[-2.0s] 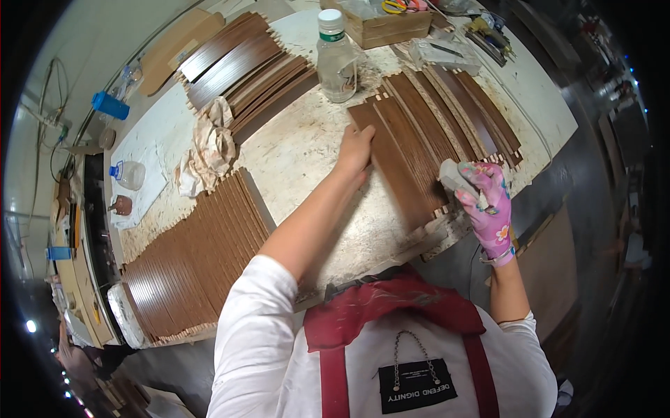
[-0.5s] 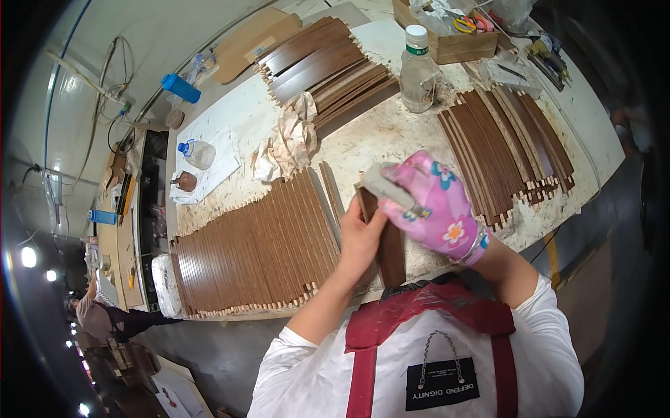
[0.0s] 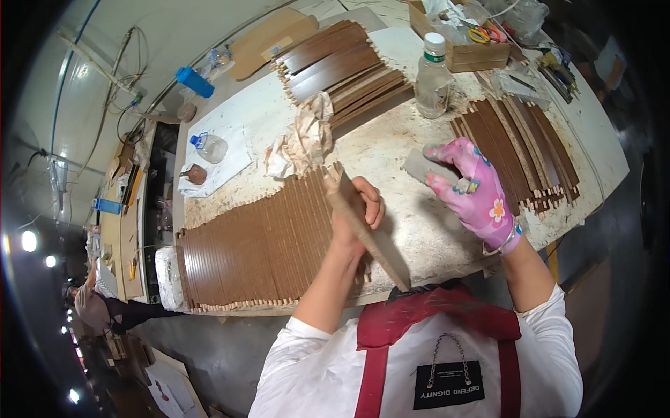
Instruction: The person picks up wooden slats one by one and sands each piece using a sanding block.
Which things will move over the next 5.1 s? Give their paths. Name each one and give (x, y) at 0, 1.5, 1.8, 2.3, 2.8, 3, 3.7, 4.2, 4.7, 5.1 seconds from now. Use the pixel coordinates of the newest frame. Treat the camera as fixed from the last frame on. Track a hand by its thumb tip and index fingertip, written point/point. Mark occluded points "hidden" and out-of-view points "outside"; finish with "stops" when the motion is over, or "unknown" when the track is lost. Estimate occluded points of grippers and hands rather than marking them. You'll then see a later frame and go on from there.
gray and brown sanding block: (427, 170) (410, 245) (450, 209) (397, 246) (464, 210) (513, 207) (468, 233) (461, 197) (395, 179) (422, 167)
brown wooden slat with dowels: (364, 228) (373, 186) (362, 189) (357, 190) (354, 178) (424, 190) (497, 154) stops
brown wooden slat with dowels: hidden hidden hidden hidden hidden hidden (360, 221) (399, 227) (399, 231) (375, 225)
left hand: (352, 183)/(372, 194) (358, 152)/(369, 153) (341, 150)/(357, 152) (350, 148)/(363, 140) (330, 129)/(344, 125) (408, 152)/(422, 160) (344, 183)/(320, 162) (379, 190)/(377, 183) (397, 197)/(383, 175) (359, 182)/(381, 194)
right hand: (433, 182)/(433, 157) (424, 253)/(415, 241) (454, 233)/(451, 210) (412, 258)/(400, 242) (468, 224)/(468, 206) (512, 221)/(519, 204) (469, 243)/(475, 224) (461, 207)/(464, 189) (403, 193)/(405, 166) (430, 178)/(428, 154)

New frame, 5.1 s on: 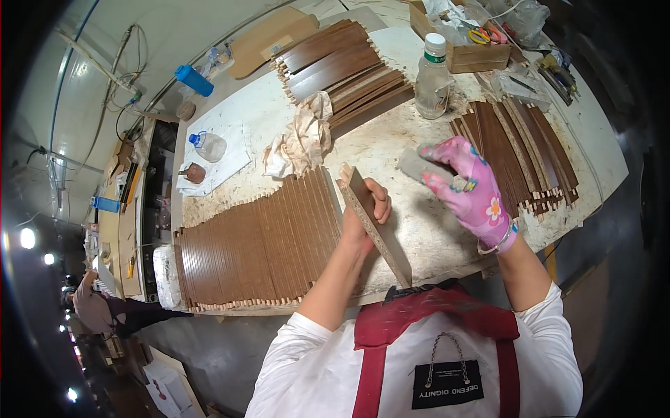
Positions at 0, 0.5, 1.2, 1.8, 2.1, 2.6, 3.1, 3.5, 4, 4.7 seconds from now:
gray and brown sanding block: (423, 168) (398, 162) (419, 226) (447, 200) (404, 230) (440, 206) (528, 209) (515, 189) (444, 196) (411, 145)
brown wooden slat with dowels: (375, 226) (382, 231) (356, 182) (344, 188) (338, 186) (347, 178) (491, 155) (499, 140) stops
brown wooden slat with dowels: hidden hidden hidden hidden hidden hidden hidden hidden (330, 219) (377, 197)
left hand: (359, 182)/(381, 194) (379, 197)/(391, 199) (343, 151)/(356, 151) (330, 155)/(345, 153) (329, 150)/(340, 143) (332, 142)/(344, 139) (481, 134)/(478, 132) (424, 170)/(411, 150) (320, 171)/(305, 151) (357, 175)/(371, 152)
right hand: (430, 179)/(429, 155) (406, 178)/(401, 155) (427, 238)/(421, 214) (449, 218)/(449, 194) (411, 249)/(407, 219) (447, 225)/(441, 211) (527, 223)/(539, 205) (510, 201)/(517, 182) (456, 192)/(446, 191) (414, 164)/(414, 126)

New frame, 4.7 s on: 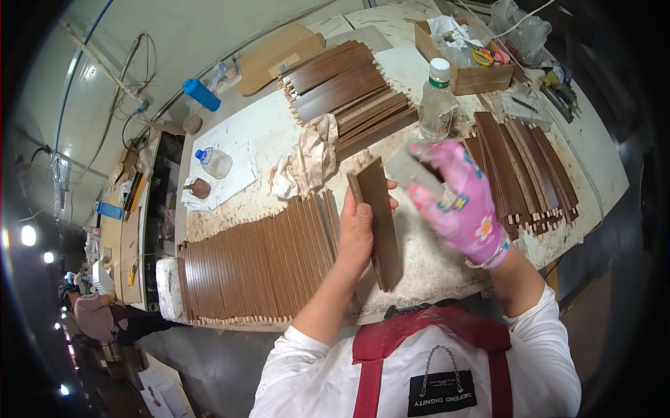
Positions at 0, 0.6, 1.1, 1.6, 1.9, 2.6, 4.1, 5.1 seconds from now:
gray and brown sanding block: (411, 172) (427, 165) (382, 193) (448, 200) (419, 257) (447, 233) (400, 228) (392, 240)
brown wooden slat with dowels: (378, 222) (365, 245) (375, 249) (364, 211) (372, 201) (353, 191) (391, 210) (387, 221)
left hand: (359, 200)/(373, 176) (353, 192)/(368, 193) (364, 204)/(378, 209) (369, 202)/(373, 197) (367, 181)/(384, 178) (341, 173)/(363, 171) (393, 275)/(398, 273) (347, 361)/(343, 355)
right hand: (414, 192)/(415, 153) (428, 177)/(427, 149) (389, 207)/(385, 178) (447, 215)/(449, 187) (430, 271)/(420, 250) (452, 251)/(452, 221) (412, 220)/(399, 226) (404, 231)/(391, 237)

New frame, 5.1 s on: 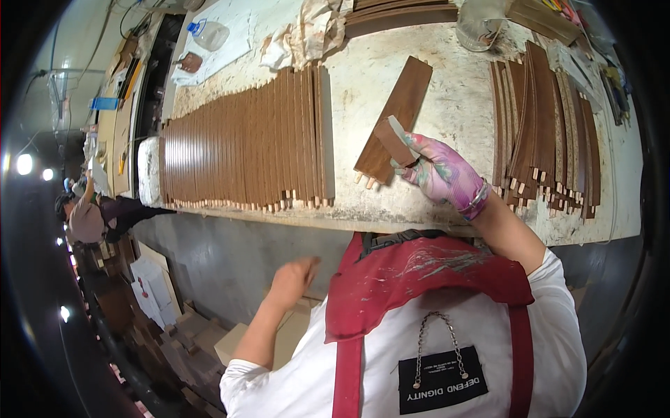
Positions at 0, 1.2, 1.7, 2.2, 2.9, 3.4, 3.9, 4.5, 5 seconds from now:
gray and brown sanding block: (396, 141) (393, 173) (392, 171) (392, 173) stops
brown wooden slat with dowels: (396, 117) (396, 135) stops
left hand: (313, 267)/(311, 258) (380, 202)/(373, 180) (380, 203)/(377, 182) (382, 202)/(379, 180) (382, 205)/(380, 177) (382, 206)/(380, 180) (382, 204)/(385, 185) (382, 205)/(384, 182) (385, 184)/(391, 175)
right hand: (413, 135)/(397, 137) (403, 166)/(395, 168) (401, 167)/(394, 168) (401, 168)/(395, 170) (398, 176)/(393, 171) (399, 176)/(392, 172) (399, 175)/(392, 173) (398, 180)/(391, 173) (400, 173)/(392, 168)

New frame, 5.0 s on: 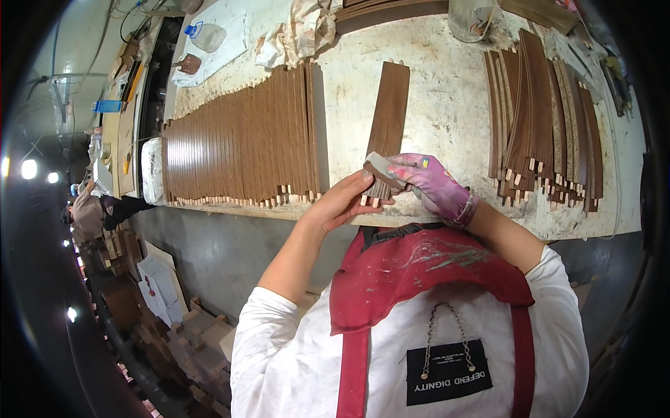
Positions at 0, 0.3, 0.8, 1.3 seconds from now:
gray and brown sanding block: (384, 171) (414, 121) (406, 136) (404, 138)
brown wooden slat with dowels: (388, 126) (322, 93) (237, 97) (225, 99)
left hand: (375, 179)/(383, 170) (343, 154)/(354, 141) (289, 148)/(290, 126) (292, 158)/(285, 127)
right hand: (389, 167)/(383, 163) (425, 117)/(408, 118) (418, 131)/(403, 134) (415, 134)/(401, 138)

